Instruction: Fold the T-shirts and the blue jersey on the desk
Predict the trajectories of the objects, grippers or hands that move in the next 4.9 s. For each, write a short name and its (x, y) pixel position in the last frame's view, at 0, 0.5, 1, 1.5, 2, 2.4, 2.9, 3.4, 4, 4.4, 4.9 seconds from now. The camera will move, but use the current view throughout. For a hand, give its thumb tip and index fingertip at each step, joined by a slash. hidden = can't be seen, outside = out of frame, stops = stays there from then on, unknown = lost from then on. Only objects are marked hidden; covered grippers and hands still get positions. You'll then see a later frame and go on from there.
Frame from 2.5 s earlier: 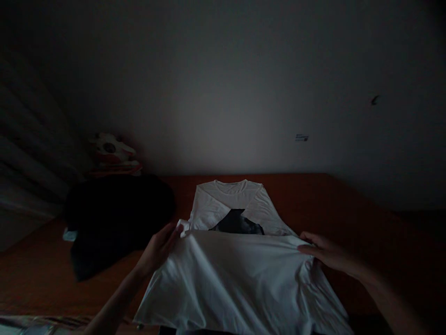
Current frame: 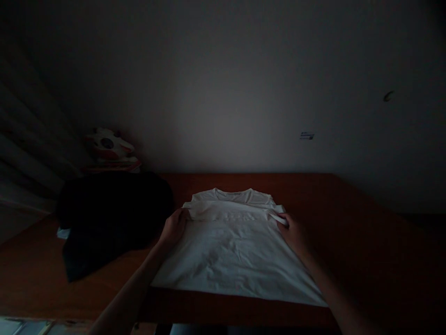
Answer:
white T-shirt: (234, 245) (237, 260) (233, 252) (234, 250) (233, 254) (232, 250) (233, 239) (241, 237) (234, 232) (271, 230) (337, 239)
left hand: (187, 212)/(189, 215) (177, 223)/(176, 221) unknown
right hand: (279, 221)/(276, 217) (287, 219)/(290, 226) (271, 203)/(274, 196) (268, 209)/(272, 202) (240, 219)/(244, 209) (240, 223)/(246, 211) (247, 219)/(252, 207) (249, 216)/(260, 205) (224, 236)/(221, 214) (247, 214)/(249, 201) (300, 211)/(304, 202)

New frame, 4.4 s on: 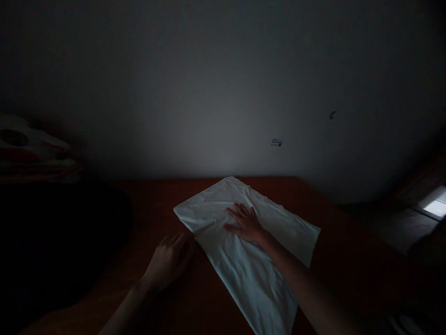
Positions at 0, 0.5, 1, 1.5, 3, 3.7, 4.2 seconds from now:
white T-shirt: (251, 244) (309, 242) (322, 240) (333, 240) (326, 251) stops
black T-shirt with white trim: (59, 223) (59, 223) (59, 223) (59, 223) (59, 223) (37, 233) (20, 226)
left hand: (192, 244)/(194, 242) (192, 241)/(191, 244) (193, 242)/(192, 242) (193, 241)/(192, 243) (182, 242)/(182, 243) outside outside
right hand: (225, 226)/(227, 210) (275, 217)/(278, 206) (279, 222)/(285, 213) (294, 224)/(298, 214) (217, 231)/(219, 231) (222, 226)/(221, 226) (223, 224)/(222, 226)

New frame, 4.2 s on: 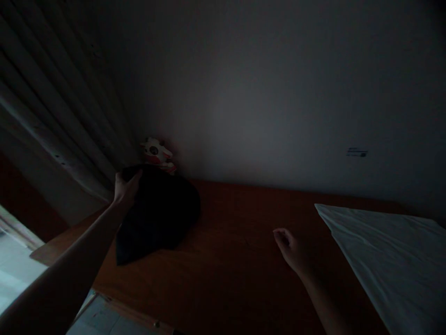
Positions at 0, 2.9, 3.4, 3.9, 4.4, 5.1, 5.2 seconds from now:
black T-shirt with white trim: (159, 195) (266, 247) (258, 264) (257, 242) (254, 260) (252, 249) (252, 252)
left hand: (142, 169)/(132, 172) (248, 232)/(246, 218) (250, 241)/(249, 224) (219, 207)/(219, 203) (240, 221)/(239, 229) (209, 203)/(209, 205) (206, 206)/(206, 205)
right hand: (275, 231)/(273, 233) (308, 225)/(303, 220) (288, 237)/(291, 219) (315, 226)/(315, 221) (294, 230)/(301, 227) (336, 225)/(332, 228) (333, 226)/(330, 228)

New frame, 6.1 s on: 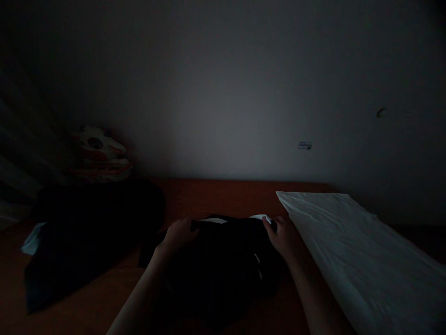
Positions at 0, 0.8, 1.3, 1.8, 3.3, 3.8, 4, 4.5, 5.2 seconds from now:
black T-shirt with white trim: (220, 261) (220, 221) (216, 228) (220, 224) (219, 254) (222, 217) (227, 248) (222, 239) (228, 239)
left hand: (198, 229)/(195, 225) (171, 235)/(173, 234) (181, 250)/(175, 231) (173, 185)/(170, 187) (190, 224)/(186, 219) (171, 232)/(168, 234) (180, 226)/(173, 228) (196, 219)/(195, 220) (195, 229)/(192, 228)
right hand: (264, 219)/(263, 223) (273, 231)/(274, 231) (271, 248)/(266, 236) (296, 202)/(294, 204) (249, 219)/(253, 213) (286, 237)/(279, 233) (275, 228)/(272, 227) (247, 225)/(245, 224) (258, 225)/(260, 222)

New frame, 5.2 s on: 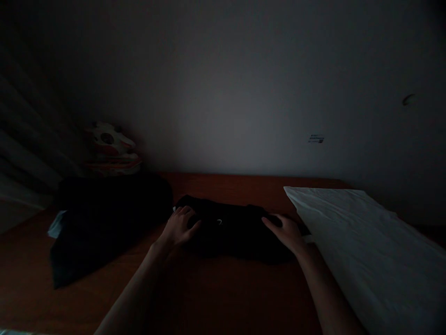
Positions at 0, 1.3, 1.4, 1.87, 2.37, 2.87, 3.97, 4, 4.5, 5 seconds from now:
left hand: (202, 221)/(198, 219) (193, 217)/(197, 215) (195, 215)/(199, 214) (205, 218)/(204, 217) (213, 227)/(216, 233) (214, 244)/(217, 219) (206, 224)/(205, 224) (204, 221)/(203, 223) (171, 199)/(171, 194) (199, 217)/(196, 219)
right hand: (264, 219)/(267, 216) (288, 217)/(288, 206) (287, 217)/(286, 206) (253, 228)/(257, 227) (233, 232)/(225, 217) (246, 226)/(246, 204) (283, 215)/(288, 212) (284, 214)/(288, 212) (288, 204)/(291, 202) (279, 209)/(275, 210)

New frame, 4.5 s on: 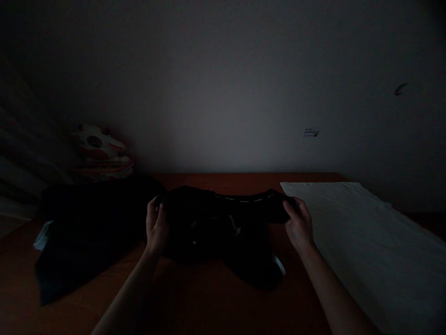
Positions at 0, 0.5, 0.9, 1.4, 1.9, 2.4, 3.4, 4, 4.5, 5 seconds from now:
black T-shirt with white trim: (230, 231) (231, 236) (232, 238) (241, 235) (238, 250) (238, 252) (234, 237) (233, 239) (231, 263) (232, 228)
left hand: (163, 203)/(163, 199) (193, 221)/(191, 223) (205, 221)/(203, 229) unknown
right hand: (285, 202)/(287, 200) (275, 208)/(272, 208) (265, 225)/(268, 217) (316, 198)/(319, 188) (298, 209)/(293, 208) (293, 232)/(284, 233) (285, 213)/(281, 207) (291, 256)/(293, 254) (327, 237)/(313, 230) (320, 223)/(311, 214)

